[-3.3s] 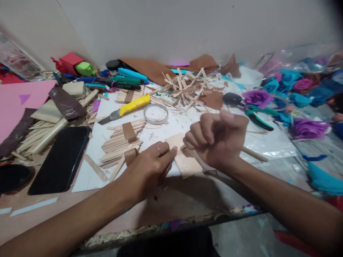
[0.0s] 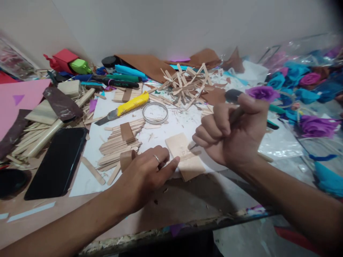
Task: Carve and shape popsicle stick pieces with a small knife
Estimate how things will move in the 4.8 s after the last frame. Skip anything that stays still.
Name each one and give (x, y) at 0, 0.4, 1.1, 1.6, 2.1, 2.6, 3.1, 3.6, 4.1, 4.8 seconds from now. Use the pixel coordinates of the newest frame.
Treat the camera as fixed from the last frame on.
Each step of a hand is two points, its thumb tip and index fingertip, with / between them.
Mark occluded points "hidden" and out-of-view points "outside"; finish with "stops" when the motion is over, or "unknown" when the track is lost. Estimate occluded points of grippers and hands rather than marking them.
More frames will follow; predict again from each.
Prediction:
wooden-handled carving knife: (232, 119) (231, 121) (211, 136) (210, 136) (198, 135) (198, 135) (189, 137) (190, 136) (217, 117) (207, 125)
left hand: (176, 161)/(166, 169) (170, 166)/(180, 157) (170, 165)/(181, 154) (170, 165)/(180, 155) (173, 165)/(184, 158) (173, 166)/(184, 158) (171, 165)/(185, 160) (173, 165)/(183, 160) (173, 167)/(182, 164) (178, 168)/(173, 179)
right hand: (252, 77)/(234, 134) (270, 72)/(233, 141) (236, 91)/(213, 144) (233, 93)/(211, 146) (206, 91)/(203, 137) (206, 91)/(203, 134) (177, 98)/(197, 125) (183, 92)/(198, 127) (267, 58)/(212, 128) (222, 71)/(200, 136)

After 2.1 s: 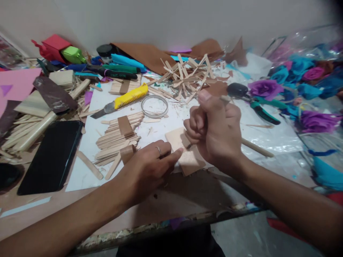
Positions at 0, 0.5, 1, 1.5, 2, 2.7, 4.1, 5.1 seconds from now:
wooden-handled carving knife: (200, 127) (200, 127) (190, 130) (191, 128) (223, 105) (211, 115) (211, 122) (207, 122)
left hand: (173, 160)/(184, 153) (173, 160)/(184, 152) (171, 160)/(185, 154) (172, 159)/(182, 154) (172, 162)/(181, 159) (178, 163)/(173, 174) (180, 159)/(172, 172) (178, 152)/(169, 165)
right hand: (213, 76)/(205, 129) (212, 76)/(206, 126) (179, 86)/(199, 117) (185, 80)/(200, 120) (287, 33)/(217, 118) (232, 51)/(203, 127) (218, 71)/(201, 135) (231, 69)/(197, 133)

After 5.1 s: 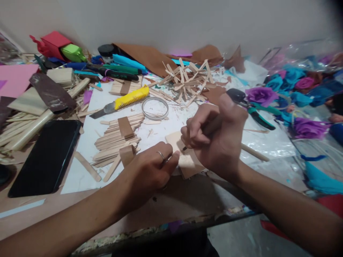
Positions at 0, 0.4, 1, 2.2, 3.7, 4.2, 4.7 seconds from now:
wooden-handled carving knife: (211, 127) (211, 128) (206, 129) (189, 126) (210, 142) (202, 144) (210, 134)
left hand: (179, 155)/(170, 168) (180, 154)/(170, 168) (178, 154)/(168, 170) (171, 161)/(177, 163) (181, 164)/(179, 171) (180, 162)/(185, 163) (178, 164)/(183, 165)
right hand: (236, 79)/(200, 138) (241, 82)/(200, 141) (232, 83)/(199, 141) (205, 74)/(189, 124) (203, 115)/(209, 154) (190, 125)/(203, 158) (209, 86)/(210, 147)

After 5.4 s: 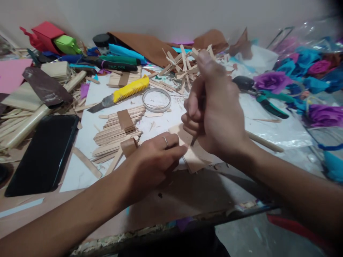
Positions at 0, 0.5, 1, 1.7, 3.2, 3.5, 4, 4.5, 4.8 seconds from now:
wooden-handled carving knife: (200, 113) (188, 121) (216, 105) (206, 113) (218, 116) (216, 115) (215, 122) (218, 124) (215, 126)
left hand: (175, 158)/(188, 161) (181, 156)/(185, 168) (182, 153)/(187, 157) (176, 155)/(184, 162) (190, 207)/(193, 158) (191, 212)/(193, 158) (195, 214)/(192, 158) (196, 212)/(193, 157) (196, 211)/(192, 159)
right hand: (208, 25)/(202, 110) (178, 52)/(198, 110) outside/(232, 89) (210, 21)/(215, 97) (230, 28)/(220, 115) (223, 34)/(219, 118) (205, 67)/(220, 125) (221, 54)/(227, 129) (211, 64)/(224, 132)

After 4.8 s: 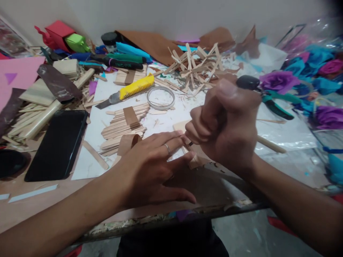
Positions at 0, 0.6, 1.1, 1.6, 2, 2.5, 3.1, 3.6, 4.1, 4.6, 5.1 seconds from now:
wooden-handled carving knife: (214, 123) (209, 129) hidden (221, 114) (209, 110) (203, 121) (202, 121) (201, 123) (201, 122) (214, 114) (215, 116)
popsicle stick being carved: (188, 146) (187, 145) (190, 143) (184, 135) (172, 112) (173, 131) (172, 133) (172, 132) (172, 132) (177, 130) (176, 132)
left hand: (195, 202)/(193, 155) (195, 202)/(191, 159) (189, 185)/(192, 154) (178, 140)/(183, 140) (174, 123)/(166, 125) (175, 134)/(178, 142) (174, 136)/(175, 145) (175, 136)/(176, 145) (174, 137)/(175, 147) (179, 132)/(180, 143) (178, 138)/(177, 149)
right hand: (212, 66)/(224, 129) (198, 99)/(221, 141) unknown

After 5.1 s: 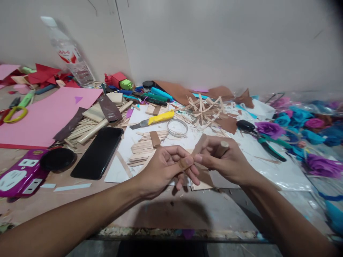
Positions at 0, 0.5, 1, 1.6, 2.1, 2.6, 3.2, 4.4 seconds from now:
wooden-handled carving knife: (221, 149) (220, 155) (220, 145) (222, 151) (205, 172) (216, 157) (233, 152) (219, 157)
popsicle stick being carved: (195, 155) (198, 161) (197, 148) (191, 144) (188, 154) (189, 152) (191, 169) (186, 169)
left hand: (197, 159)/(194, 167) (201, 165)/(196, 174) (195, 155)/(194, 174) (188, 153)/(191, 159) (191, 160)/(193, 168) (188, 155)/(188, 161) (188, 171)/(191, 172) (185, 170)/(187, 172)
right hand: (193, 158)/(200, 160) (196, 165)/(202, 167) (192, 152)/(197, 153) (193, 150)/(197, 133) (193, 155)/(193, 155) (197, 154)/(196, 153) (262, 125)/(235, 162) (235, 137)/(221, 166)

